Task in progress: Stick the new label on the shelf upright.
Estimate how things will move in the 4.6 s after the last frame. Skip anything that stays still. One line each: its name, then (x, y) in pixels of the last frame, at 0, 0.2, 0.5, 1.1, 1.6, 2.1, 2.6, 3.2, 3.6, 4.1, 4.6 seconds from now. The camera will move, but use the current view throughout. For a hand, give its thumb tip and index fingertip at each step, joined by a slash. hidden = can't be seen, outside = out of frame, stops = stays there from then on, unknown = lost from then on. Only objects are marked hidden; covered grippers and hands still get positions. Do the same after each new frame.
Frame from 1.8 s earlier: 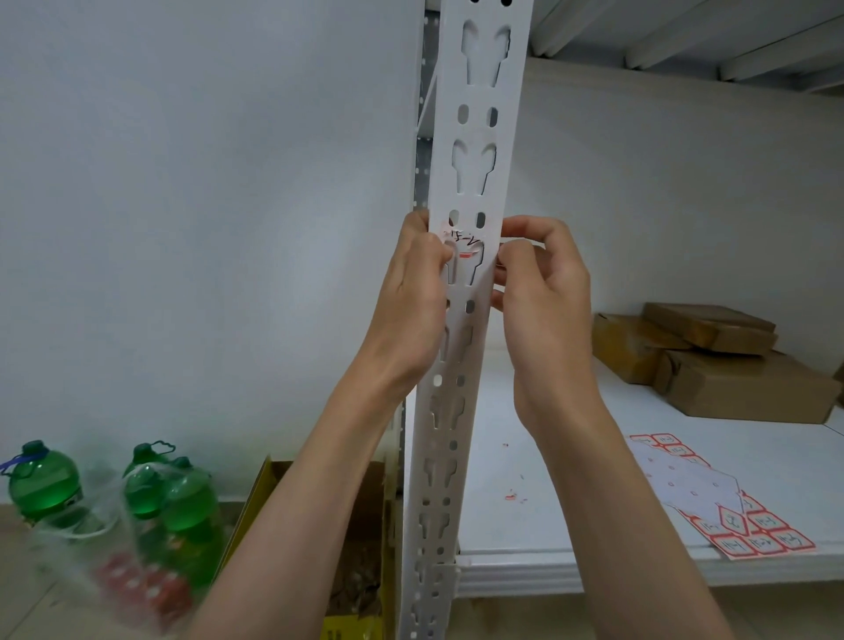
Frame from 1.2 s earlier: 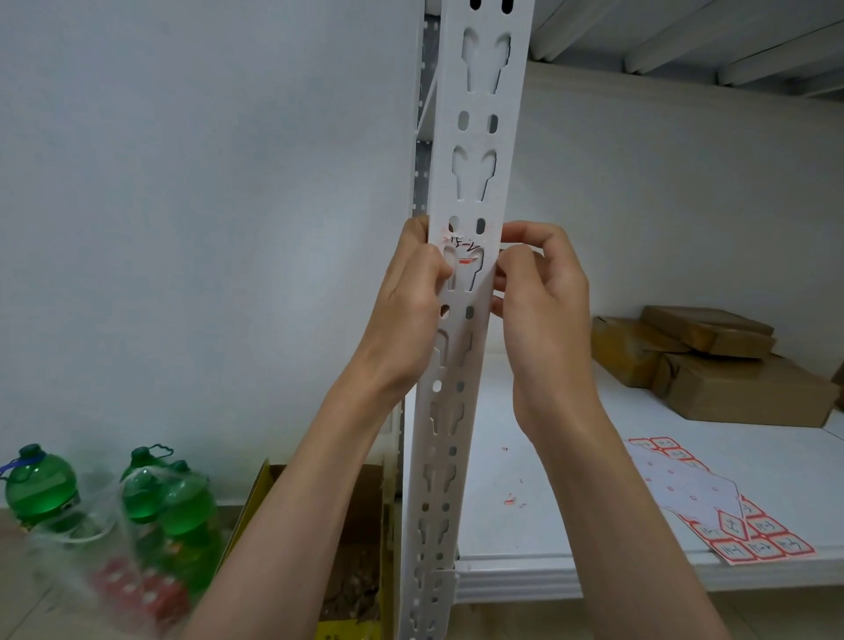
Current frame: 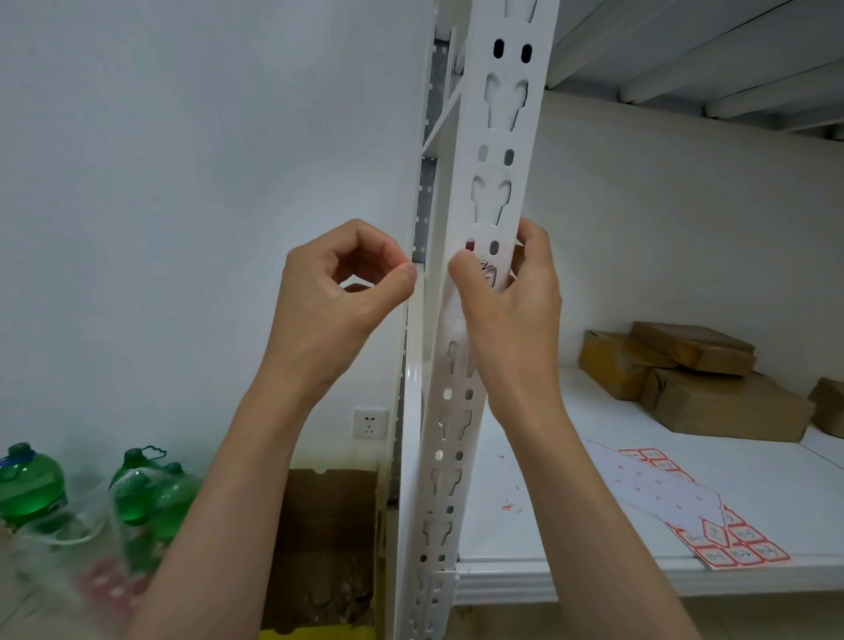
left hand: (412, 268)/(407, 269) (412, 269)/(407, 270) (433, 279)/(428, 282) (440, 261)/(438, 256) (445, 265)/(439, 259) (443, 267)/(440, 261) (443, 266)/(440, 260) (445, 267)/(440, 261) (469, 258)/(450, 244) (478, 252)/(460, 237) (476, 259)/(481, 270)
right hand: (450, 251)/(489, 213) (453, 249)/(490, 214) (458, 255)/(492, 217) (469, 255)/(490, 216) (458, 252)/(483, 223) (455, 253)/(482, 227) (454, 253)/(481, 227) (460, 249)/(481, 224) (536, 245)/(513, 223) (532, 265)/(523, 256) (527, 362)/(509, 387)

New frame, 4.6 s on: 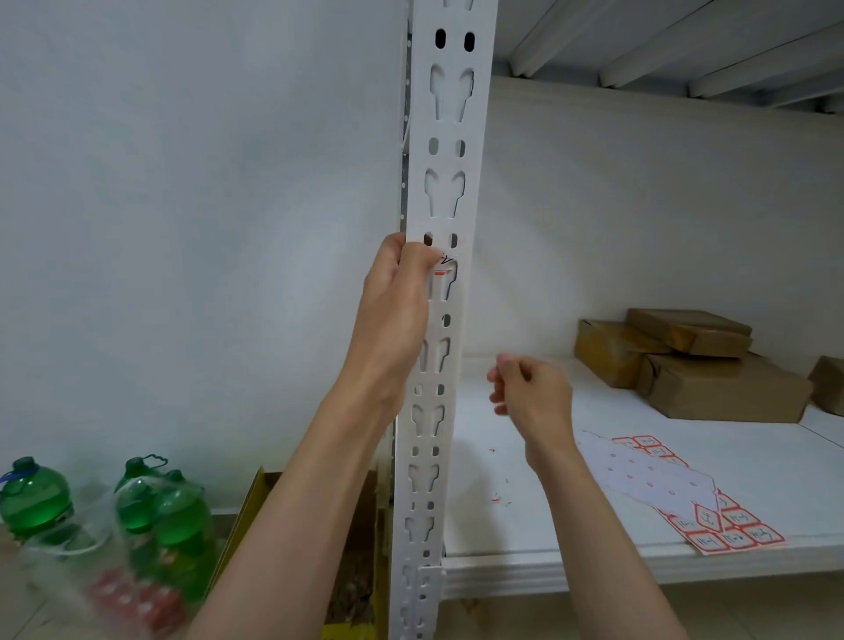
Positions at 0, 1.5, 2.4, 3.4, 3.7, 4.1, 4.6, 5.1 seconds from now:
left hand: (435, 253)/(446, 264) (424, 245)/(441, 265) (400, 245)/(420, 216) (364, 230)/(382, 216) (364, 238)/(385, 226) (392, 235)/(397, 220) (387, 233)/(376, 214) (384, 234)/(384, 219)
right hand: (508, 354)/(490, 381) (482, 260)/(468, 260) (502, 233)/(499, 224) (432, 258)/(438, 256) (444, 258)/(444, 258) (520, 253)/(522, 246) (487, 397)/(498, 399) (496, 422)/(510, 427)

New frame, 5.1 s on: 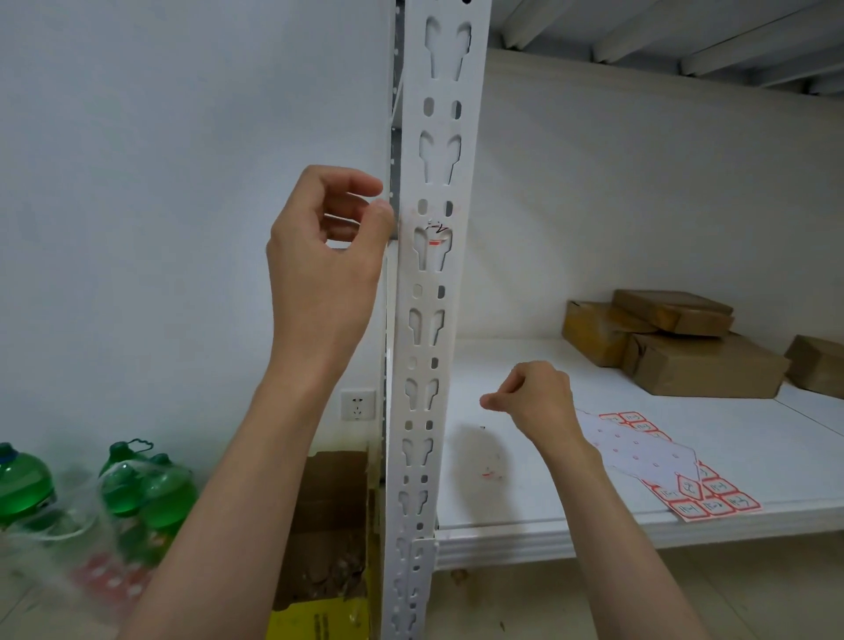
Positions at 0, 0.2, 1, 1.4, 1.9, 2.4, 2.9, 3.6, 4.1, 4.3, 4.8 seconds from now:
small torn red-and-white label: (437, 234) (437, 234) (419, 225) (419, 227) (419, 228) (421, 229) (422, 230) (443, 229) (447, 229) (446, 228) hidden
left hand: (377, 201)/(377, 185) (387, 214)/(415, 190) (402, 221)/(425, 190) (405, 222)/(427, 195) (400, 223)/(423, 193) (399, 222)/(422, 189) (398, 222)/(424, 189) (436, 212)/(445, 209) (441, 206)/(445, 206) (441, 203)/(448, 204) (452, 204)/(441, 210)
right hand: (487, 399)/(501, 403) (497, 285)/(480, 272) (427, 214)/(426, 185) (428, 212)/(425, 192) (428, 211)/(423, 187) (428, 211)/(422, 190) (429, 216)/(423, 196) (441, 218)/(414, 211) (444, 218)/(411, 214) (443, 216)/(413, 214) (461, 220)/(413, 210)

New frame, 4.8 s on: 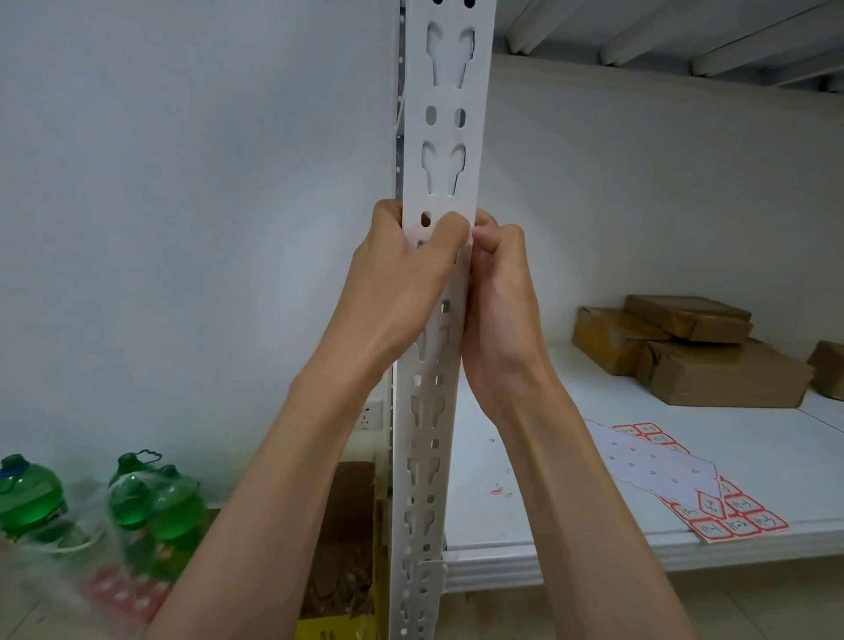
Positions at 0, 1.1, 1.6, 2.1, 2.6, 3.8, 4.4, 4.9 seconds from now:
left hand: (457, 216)/(446, 222) (467, 217)/(433, 195) (468, 234)/(432, 205) (460, 222)/(434, 204) (451, 235)/(434, 202) (440, 216)/(439, 198) stops
right hand: (467, 232)/(417, 222) (469, 245)/(444, 210) (470, 244)/(445, 209) (470, 244)/(443, 209) (471, 246)/(444, 208) (473, 244)/(438, 205) (472, 243)/(432, 209) (472, 238)/(426, 221)

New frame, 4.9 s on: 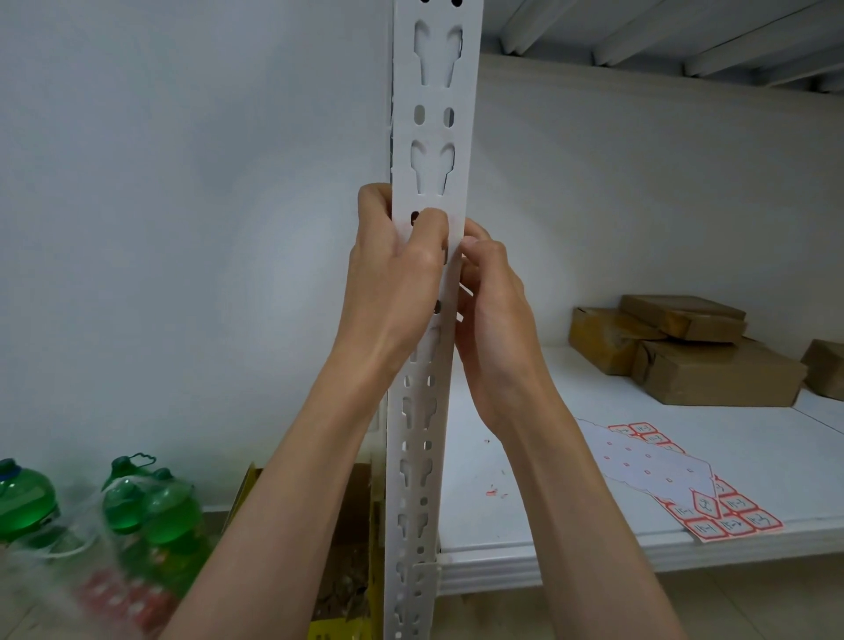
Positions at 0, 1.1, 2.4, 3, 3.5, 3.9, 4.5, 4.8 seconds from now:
left hand: (432, 212)/(429, 202) (404, 221)/(431, 225) (400, 215)/(432, 232) (404, 216)/(439, 227) (406, 217)/(429, 233) (406, 220)/(422, 241) (405, 219)/(427, 234) (407, 222)/(434, 231)
right hand: (462, 238)/(416, 221) (419, 219)/(416, 234) (413, 227)/(420, 228) (419, 215)/(415, 225) (426, 217)/(413, 227) (434, 229)/(421, 241) (431, 237)/(426, 251) (432, 236)/(413, 246)

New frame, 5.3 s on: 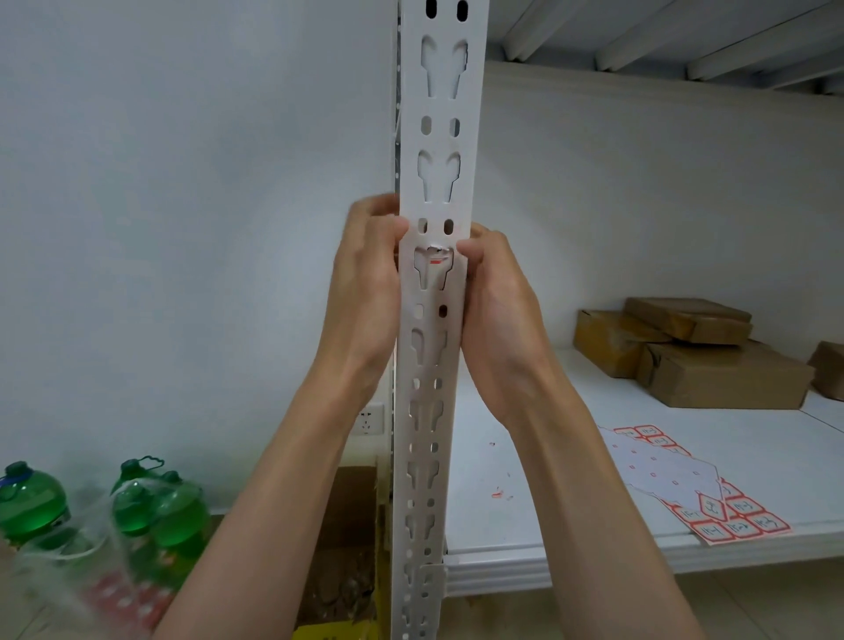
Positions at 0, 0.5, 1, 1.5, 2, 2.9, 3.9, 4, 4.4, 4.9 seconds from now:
left hand: (402, 220)/(423, 211) (434, 244)/(429, 233) (426, 236)/(423, 243) (422, 244)/(424, 247) (424, 247)/(422, 249) (433, 237)/(427, 247) (416, 247)/(421, 247) (427, 250)/(420, 243) (455, 244)/(432, 243) (440, 256)/(440, 234)
right hand: (450, 240)/(412, 244) (480, 234)/(465, 257) (470, 242)/(463, 263) (471, 246)/(459, 264) (472, 246)/(459, 270) (467, 249)/(458, 270) (469, 250)/(464, 272) (470, 248)/(463, 272) (470, 250)/(457, 271) (469, 250)/(456, 269)

